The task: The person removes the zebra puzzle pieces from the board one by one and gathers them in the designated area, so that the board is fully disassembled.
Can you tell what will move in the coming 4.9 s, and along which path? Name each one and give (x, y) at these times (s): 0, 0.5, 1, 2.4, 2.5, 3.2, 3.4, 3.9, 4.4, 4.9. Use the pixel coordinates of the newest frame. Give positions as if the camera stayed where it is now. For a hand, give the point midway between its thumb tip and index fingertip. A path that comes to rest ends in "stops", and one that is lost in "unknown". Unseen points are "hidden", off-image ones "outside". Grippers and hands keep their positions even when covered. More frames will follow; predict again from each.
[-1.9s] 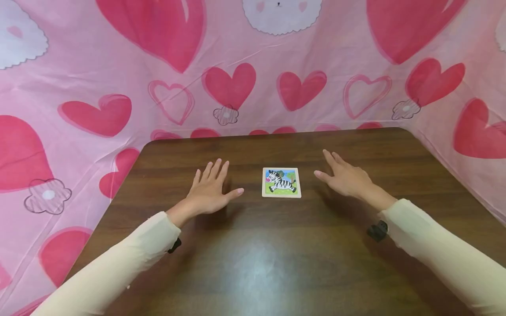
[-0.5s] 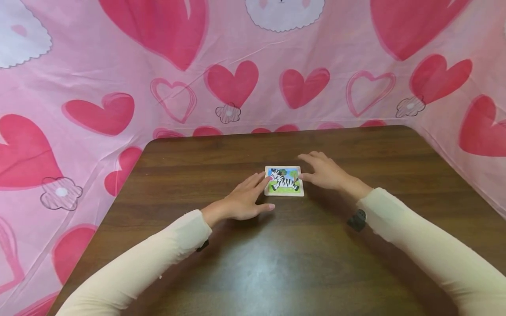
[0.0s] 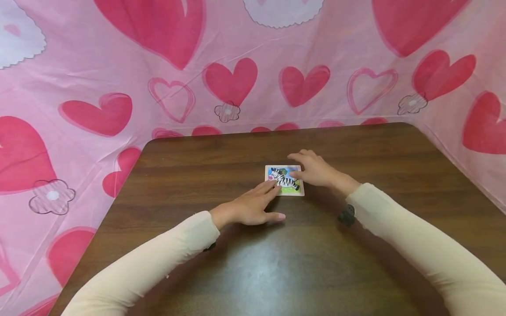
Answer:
right hand: (290, 166) (283, 167) (275, 170) (270, 173) (271, 174) (271, 172) (271, 171) (270, 171) (270, 171) (274, 168)

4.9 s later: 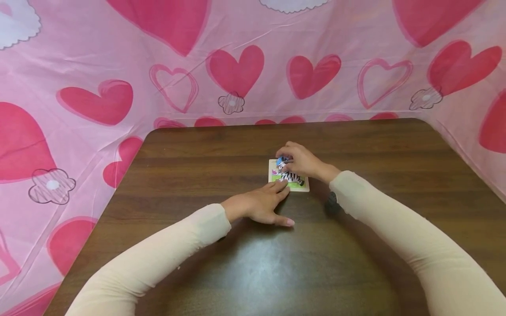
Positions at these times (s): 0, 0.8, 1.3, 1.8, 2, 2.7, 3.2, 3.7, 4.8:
blue puzzle piece with zebra head: (282, 162) (308, 155) (326, 157) (329, 161) stops
right hand: (279, 164) (306, 155) (325, 158) (328, 161) (326, 158) (302, 155) (292, 158) (283, 166) (283, 170)

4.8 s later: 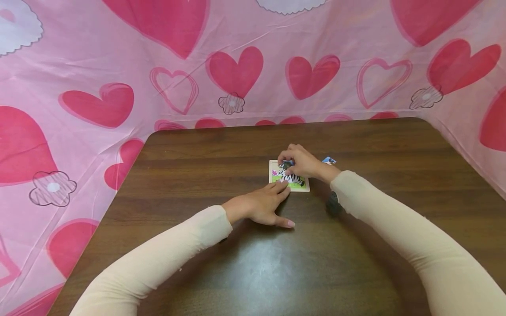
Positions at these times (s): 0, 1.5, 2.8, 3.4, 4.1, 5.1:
puzzle piece with mane and tree: (287, 164) (295, 160) (351, 157) stops
right hand: (282, 170) (293, 161) (350, 159) (344, 153) (311, 154) (295, 164)

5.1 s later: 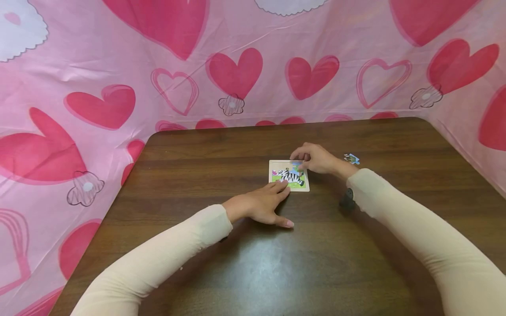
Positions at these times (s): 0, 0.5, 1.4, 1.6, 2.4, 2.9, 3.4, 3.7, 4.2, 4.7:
blue and green corner puzzle piece: (297, 166) (299, 165) (300, 164) (302, 163) (333, 153) (367, 152) (374, 157) stops
right hand: (296, 164) (295, 170) (296, 170) (298, 169) (332, 155) (365, 154) (373, 157) (365, 152) (337, 149) (313, 151)

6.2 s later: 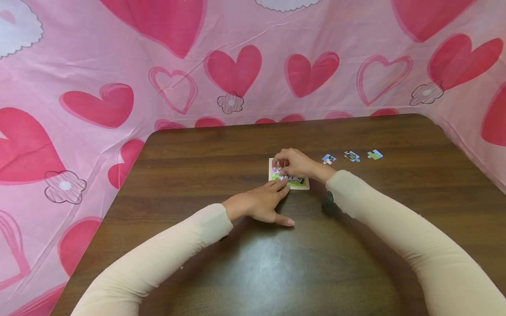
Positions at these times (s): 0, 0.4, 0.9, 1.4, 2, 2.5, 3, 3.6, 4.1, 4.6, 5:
puzzle piece with pink zebra muzzle: (277, 171) (276, 170) (277, 170) (278, 170) (277, 170) (286, 165) (307, 161) (329, 167) (334, 173) (335, 177) (335, 177)
right hand: (277, 171) (276, 172) (277, 172) (278, 170) (277, 169) (286, 163) (308, 160) (333, 168) (336, 174) (327, 167) (311, 164)

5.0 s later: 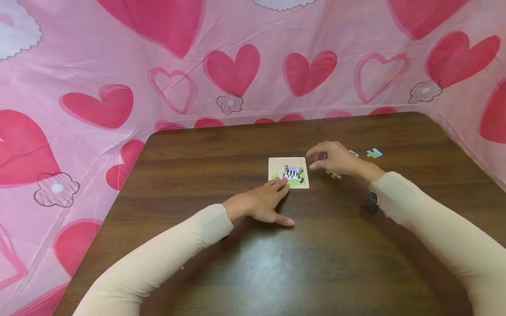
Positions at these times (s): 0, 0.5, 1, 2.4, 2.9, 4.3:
puzzle piece with zebra stripes: (288, 172) (288, 172) (287, 170) (287, 169) (288, 168) (296, 163)
right hand: (310, 162) (295, 163) (286, 167) (285, 172) (285, 172) (295, 162)

